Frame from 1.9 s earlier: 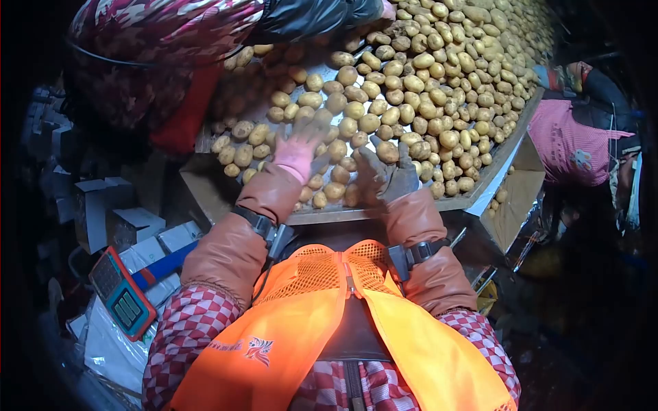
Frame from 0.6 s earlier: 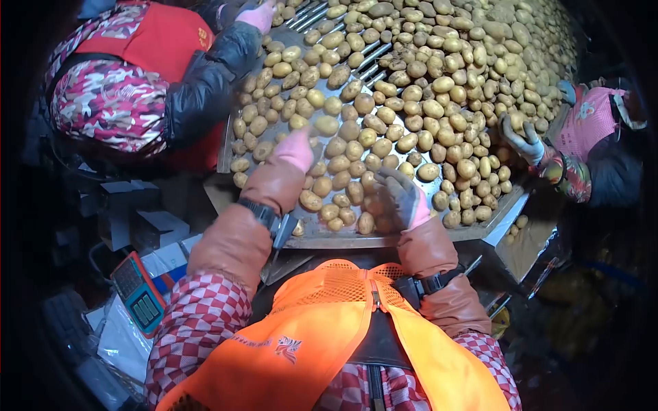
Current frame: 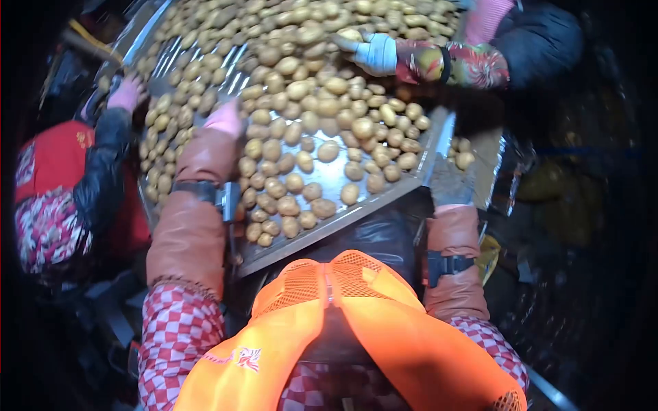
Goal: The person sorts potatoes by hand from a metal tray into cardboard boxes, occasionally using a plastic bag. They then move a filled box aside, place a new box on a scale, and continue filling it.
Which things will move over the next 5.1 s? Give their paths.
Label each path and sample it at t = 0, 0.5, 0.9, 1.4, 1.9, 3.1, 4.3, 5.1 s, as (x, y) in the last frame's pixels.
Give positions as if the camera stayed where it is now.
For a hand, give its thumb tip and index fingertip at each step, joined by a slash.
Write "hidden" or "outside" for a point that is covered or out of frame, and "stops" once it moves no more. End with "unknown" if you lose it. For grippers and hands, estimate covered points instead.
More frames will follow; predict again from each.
round potato with a dark blemish: hidden (292, 168) (405, 187) (423, 194) hidden hidden hidden hidden
yellow potato: hidden hidden hidden hidden hidden hidden (307, 176) (274, 196)
left hand: (246, 119)/(238, 103) (294, 161)/(289, 149) (268, 188)/(251, 159) (267, 185)/(251, 159) (261, 184)/(248, 163) (248, 179)/(245, 166) (209, 179)/(189, 168) (254, 233)/(242, 207)
right hand: (458, 161)/(445, 149) (351, 203)/(347, 180) (409, 211)/(414, 157) (432, 199)/(430, 171) (493, 249)/(489, 238) (326, 190)/(321, 183) (321, 170)/(304, 170) (274, 186)/(265, 184)

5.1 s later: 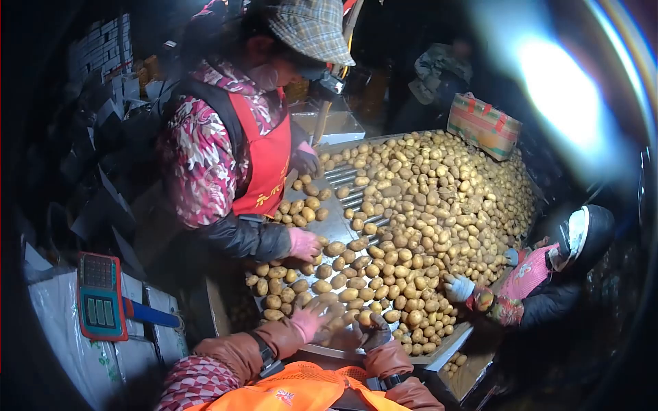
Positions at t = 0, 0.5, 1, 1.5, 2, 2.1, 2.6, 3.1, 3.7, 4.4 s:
small brown potato: hidden hidden hidden hidden hidden hidden hidden hidden (344, 335) (369, 326)
left hand: (328, 327)/(335, 309) (317, 321)/(317, 302) (341, 340)/(349, 319) (323, 316)/(326, 319) (281, 280)/(296, 283) (291, 284)/(306, 287) unknown
right hand: (373, 313)/(364, 308) (374, 318)/(367, 308) (333, 340)/(332, 327) (464, 259)/(452, 248) (471, 291)/(458, 277) (451, 295)/(435, 283) (347, 314)/(334, 315) (362, 328)/(350, 329) (364, 329)/(354, 332) (372, 314)/(365, 316)

